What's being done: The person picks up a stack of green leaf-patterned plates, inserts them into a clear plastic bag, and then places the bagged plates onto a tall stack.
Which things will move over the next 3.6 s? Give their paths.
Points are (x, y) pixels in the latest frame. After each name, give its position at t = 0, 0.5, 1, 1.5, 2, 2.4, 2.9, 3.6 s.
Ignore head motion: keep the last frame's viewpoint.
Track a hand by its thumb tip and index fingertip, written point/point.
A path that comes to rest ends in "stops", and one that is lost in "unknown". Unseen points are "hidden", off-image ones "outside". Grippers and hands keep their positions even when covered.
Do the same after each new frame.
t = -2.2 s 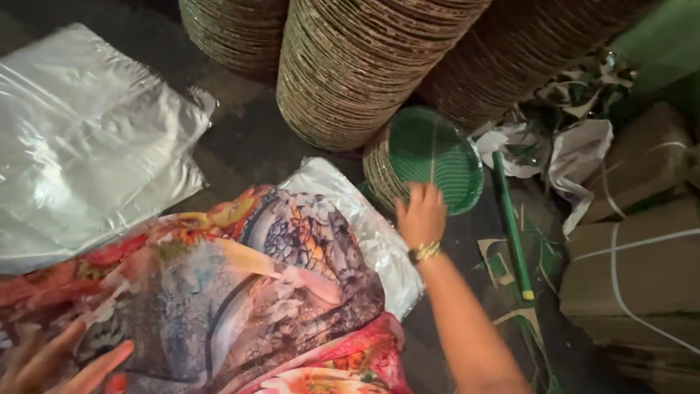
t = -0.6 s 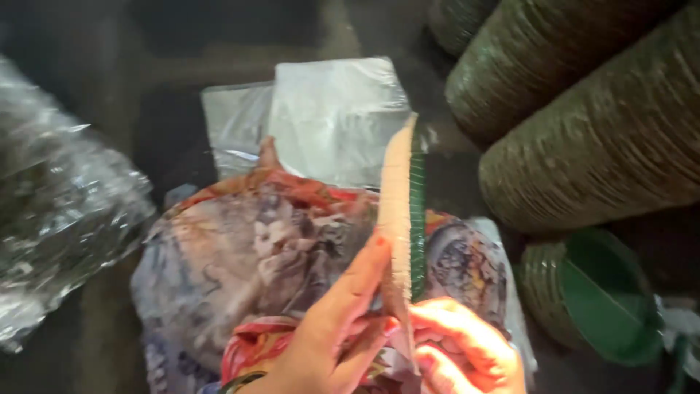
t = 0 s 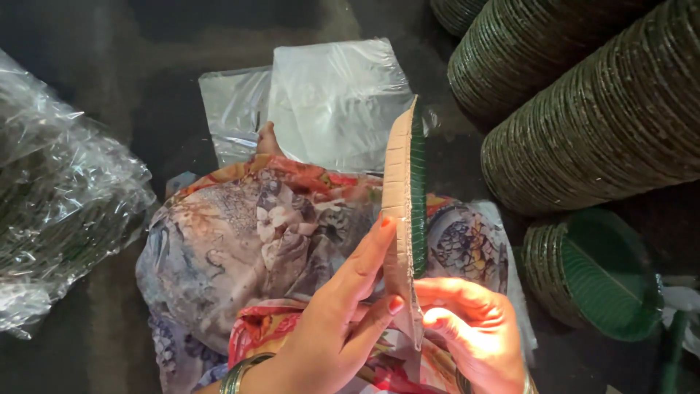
stack of green leaf-patterned plates: (402, 219) (362, 201) (308, 230) (286, 242) (286, 239) (287, 236) (309, 233) (361, 230)
green leaf-patterned plate: hidden (580, 205) outside (496, 367) (496, 367) (496, 367) (496, 367) hidden
small bunch of green leaf-patterned plates: (610, 274) (610, 274) (610, 274) (610, 274) (603, 192) (608, 192) (622, 179) (361, 249)
left hand: (389, 312)/(388, 226) (306, 244)/(294, 185) unknown
right hand: (429, 315)/(421, 284) (587, 375)/(588, 351) outside (513, 283)/(522, 271) (532, 258)/(547, 241) (557, 258)/(579, 240) (624, 253)/(646, 247) (394, 320)/(380, 304)

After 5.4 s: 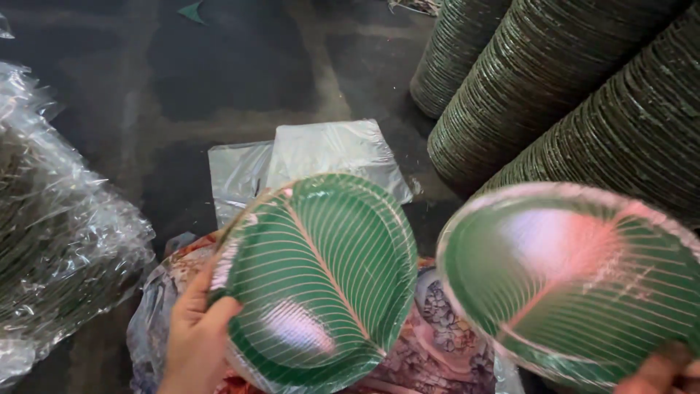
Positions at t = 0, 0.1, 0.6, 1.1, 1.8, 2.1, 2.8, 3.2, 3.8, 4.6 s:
stack of green leaf-patterned plates: (315, 282) (319, 277) (357, 297) (397, 318) (386, 325) (385, 326) (388, 332) (308, 306) (219, 302) (219, 302)
green leaf-patterned plate: (574, 285) (563, 271) hidden hidden hidden hidden hidden hidden hidden hidden
left hand: (239, 304)/(236, 253) (230, 305)/(225, 252) (271, 330)/(291, 266) (346, 350)/(355, 335) (330, 354)/(344, 314) (332, 361)/(347, 321) (334, 371)/(330, 330) (220, 330)/(220, 269) (232, 211)/(227, 174) (287, 173)/(287, 160)
right hand: (627, 353)/(648, 354) (611, 338)/(634, 341) (469, 298)/(462, 280) (459, 323)/(503, 308) (463, 328)/(481, 329) (455, 332)/(469, 301) (455, 326)/(468, 322) (442, 338)/(471, 316) (425, 271)/(435, 255) (327, 228)/(339, 223)

